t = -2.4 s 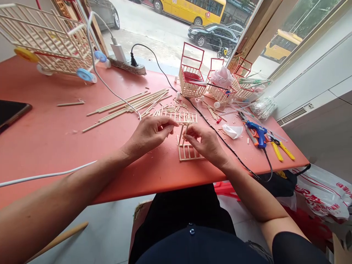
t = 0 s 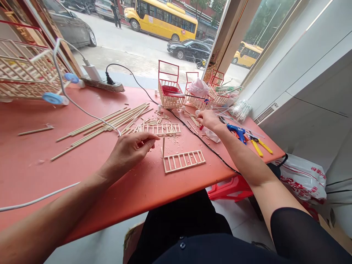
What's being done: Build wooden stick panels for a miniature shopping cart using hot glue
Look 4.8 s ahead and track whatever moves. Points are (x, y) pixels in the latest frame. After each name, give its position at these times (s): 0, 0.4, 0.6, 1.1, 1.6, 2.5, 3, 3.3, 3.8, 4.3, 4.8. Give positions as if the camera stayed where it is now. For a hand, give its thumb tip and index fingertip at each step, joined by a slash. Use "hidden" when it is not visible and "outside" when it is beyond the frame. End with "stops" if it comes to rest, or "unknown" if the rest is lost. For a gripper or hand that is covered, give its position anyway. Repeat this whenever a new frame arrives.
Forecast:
short wooden stick: hidden hidden (197, 118) (173, 140) (168, 145) (167, 145) (166, 146) (168, 146) (177, 142) (182, 153) (182, 165)
left hand: (156, 141)/(159, 142) (156, 140)/(159, 142) (155, 140)/(159, 141) (155, 140)/(160, 140) (155, 141)/(160, 141) (156, 141)/(161, 142) (155, 141)/(161, 143) (155, 141)/(160, 141) (144, 126)/(150, 123) (177, 147)/(179, 143) (183, 155)/(183, 162)
right hand: (198, 120)/(197, 121) (197, 124)/(197, 121) (200, 123)/(198, 123) (169, 147)/(172, 148) (167, 150)/(169, 152) (167, 151)/(168, 153) (166, 150)/(167, 152) (166, 149)/(168, 152) (173, 151)/(175, 152) (180, 162)/(181, 165) (204, 152)/(200, 151)

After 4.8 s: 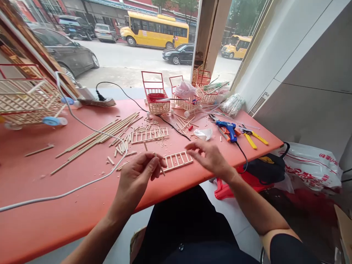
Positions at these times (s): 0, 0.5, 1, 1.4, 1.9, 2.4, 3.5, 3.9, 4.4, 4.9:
blue hot glue gun: (229, 128) (228, 129) (235, 119) (217, 130) (190, 148) (186, 150) stops
short wooden stick: (161, 166) (148, 163) (134, 174) (140, 173) (145, 168) stops
left hand: (161, 156)/(163, 162) (152, 163)/(153, 165) (136, 167)/(139, 165) (143, 167)/(148, 174) (148, 172)/(150, 171) (146, 170)/(148, 171) (145, 171)/(146, 171) (145, 171)/(147, 170) stops
right hand: (187, 151)/(185, 150) (231, 129)/(237, 138) (232, 119)/(235, 125) (214, 134)/(215, 138) (185, 157)/(189, 164) (179, 161)/(187, 166) (179, 159)/(180, 159) (180, 159)/(179, 157) (177, 160)/(178, 159) (180, 160)/(181, 160)

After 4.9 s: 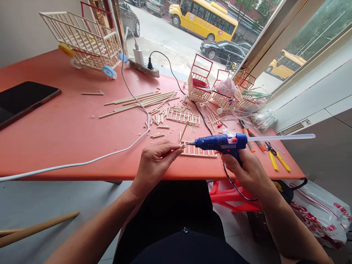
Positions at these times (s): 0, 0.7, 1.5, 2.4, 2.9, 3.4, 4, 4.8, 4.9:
blue hot glue gun: (225, 144) (225, 145) (224, 146) (225, 146) (225, 147) (222, 152) (221, 153) (241, 149) (257, 136)
short wooden stick: (183, 146) (183, 147) (183, 148) (182, 149) (180, 150) (177, 156) (180, 158) (179, 155) (180, 154)
left hand: (183, 150)/(186, 148) (183, 151)/(186, 149) (183, 152)/(186, 151) (183, 151)/(185, 155) (183, 151)/(181, 161) (183, 151)/(182, 161) (185, 150)/(186, 157) (184, 147)/(186, 151) (184, 147)/(187, 150)
right hand: (222, 153)/(219, 154) (222, 154)/(226, 159) (221, 155)/(224, 158) (222, 155)/(224, 157) (220, 156)/(227, 162) (214, 159)/(216, 160) (216, 160)/(216, 158) (232, 157)/(227, 161) (259, 145)/(244, 147)

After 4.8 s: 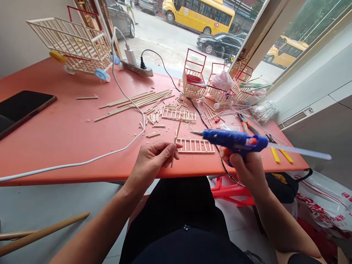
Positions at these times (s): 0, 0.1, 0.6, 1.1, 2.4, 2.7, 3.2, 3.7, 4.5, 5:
blue hot glue gun: (238, 142) (255, 128) (264, 135) (258, 136) stops
short wooden stick: (174, 153) (174, 151) (177, 153) (179, 155) (204, 139) (184, 141) stops
left hand: (177, 144)/(181, 148) (177, 143)/(181, 147) (181, 149)/(179, 159) (183, 151)/(180, 159) (173, 161)/(176, 159) (169, 161)/(174, 158) stops
right hand: (227, 151)/(223, 156) (253, 136)/(240, 140) (268, 127)/(261, 137) (262, 133)/(262, 141) (200, 138)/(194, 139) (187, 132)/(186, 141) (180, 138)/(182, 146) stops

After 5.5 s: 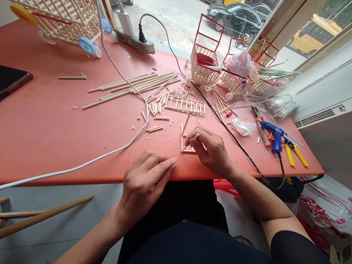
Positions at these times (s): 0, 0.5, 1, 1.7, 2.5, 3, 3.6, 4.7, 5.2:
left hand: (172, 165)/(178, 162) (171, 165)/(179, 162) (171, 166)/(178, 162) (165, 146)/(172, 143) (183, 124)/(185, 120) (187, 129)/(183, 133) stops
right hand: (189, 139)/(188, 149) (188, 139)/(187, 149) (187, 139)/(187, 149) (184, 140)/(183, 145) (181, 142)/(185, 148) stops

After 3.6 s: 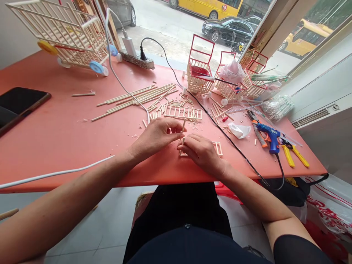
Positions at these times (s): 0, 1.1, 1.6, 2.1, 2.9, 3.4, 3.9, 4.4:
left hand: (184, 134)/(182, 138) (182, 134)/(181, 139) (182, 134)/(182, 138) (182, 134)/(182, 138) (182, 134)/(182, 138) (183, 135)/(182, 139) (178, 133)/(177, 134) (185, 142)/(182, 143)

